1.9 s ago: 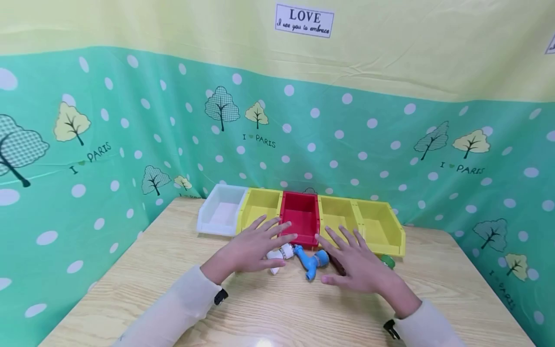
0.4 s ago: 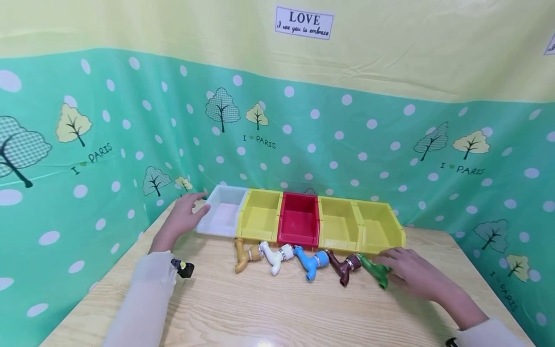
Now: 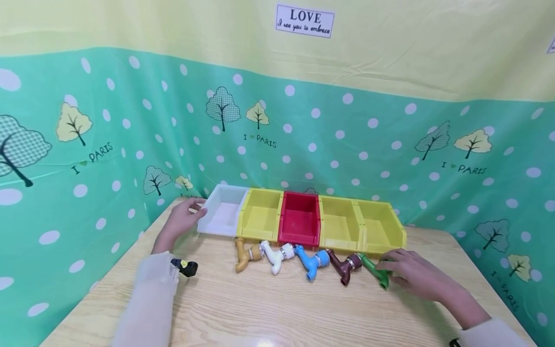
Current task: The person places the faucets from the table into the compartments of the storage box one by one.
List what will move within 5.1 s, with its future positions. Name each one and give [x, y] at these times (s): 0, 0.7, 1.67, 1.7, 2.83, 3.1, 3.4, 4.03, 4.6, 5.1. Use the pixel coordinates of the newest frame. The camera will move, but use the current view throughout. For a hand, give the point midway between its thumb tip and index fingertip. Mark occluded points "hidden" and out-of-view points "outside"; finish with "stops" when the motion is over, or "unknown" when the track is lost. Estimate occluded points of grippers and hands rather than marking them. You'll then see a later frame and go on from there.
green faucet: [378, 273] [375, 268] [377, 273] [377, 273] [372, 224] [372, 223] [373, 222] [368, 220] [369, 225] [371, 229]
right hand: [383, 278] [380, 289] [379, 296] [379, 297] [373, 242] [371, 237] [372, 237] [368, 235] [367, 241] [370, 236]

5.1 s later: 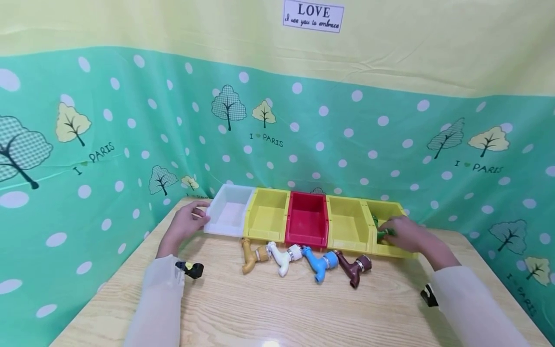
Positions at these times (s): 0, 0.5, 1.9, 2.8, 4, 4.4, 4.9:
dark brown faucet: [354, 268] [354, 268] [354, 268] [347, 271] [352, 261] [350, 241] [344, 226]
right hand: [380, 238] [383, 246] [351, 280] [345, 291] [353, 283] [349, 261] [339, 243]

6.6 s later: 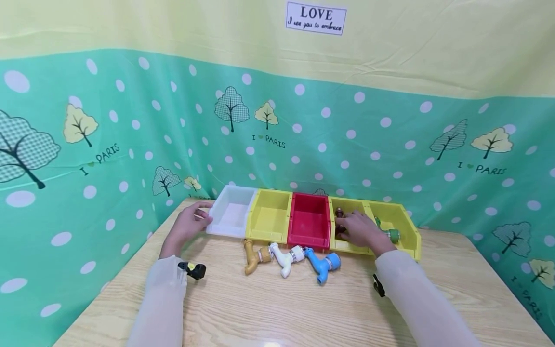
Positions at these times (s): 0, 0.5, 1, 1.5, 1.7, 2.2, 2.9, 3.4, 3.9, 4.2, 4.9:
right hand: [335, 234] [334, 236] [336, 235] [340, 234] [340, 236] [337, 246] [327, 268] [320, 273] [313, 280] [310, 278] [312, 288]

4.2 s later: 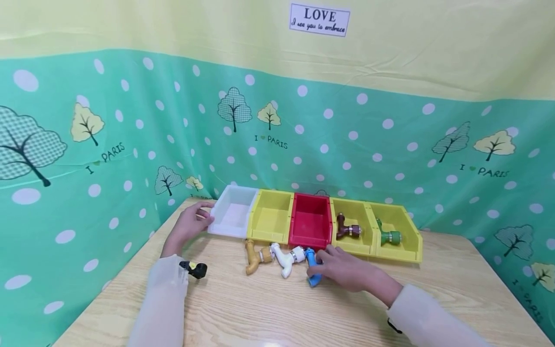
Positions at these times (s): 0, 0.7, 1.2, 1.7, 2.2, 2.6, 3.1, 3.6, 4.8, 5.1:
blue faucet: [314, 267] [316, 272] [316, 249] [312, 227] [308, 215] [306, 212] [305, 215] [303, 219] stops
right hand: [312, 279] [313, 289] [314, 269] [310, 249] [304, 234] stops

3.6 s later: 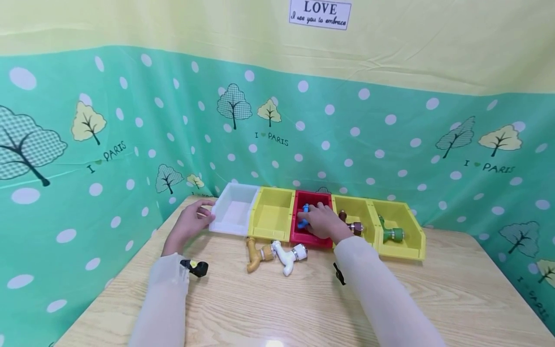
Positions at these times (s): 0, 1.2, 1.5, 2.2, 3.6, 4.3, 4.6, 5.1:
right hand: [301, 231] [301, 231] [303, 230] [314, 222] [410, 218] [427, 233] [426, 235] [426, 238]

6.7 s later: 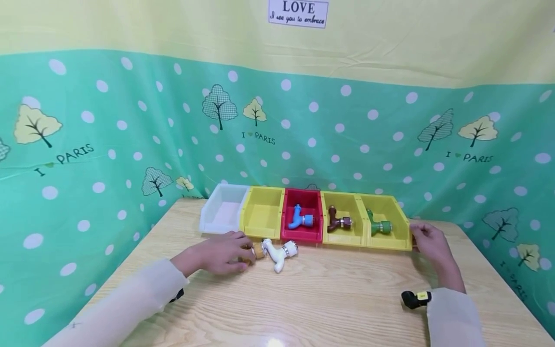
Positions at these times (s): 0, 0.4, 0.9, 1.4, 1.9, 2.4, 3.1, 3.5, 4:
tan orange faucet: [256, 252] [256, 252] [257, 255] [261, 232] [263, 216] [266, 212] stops
left hand: [247, 269] [248, 270] [252, 269] [252, 247] [255, 230] [258, 225] [264, 221] stops

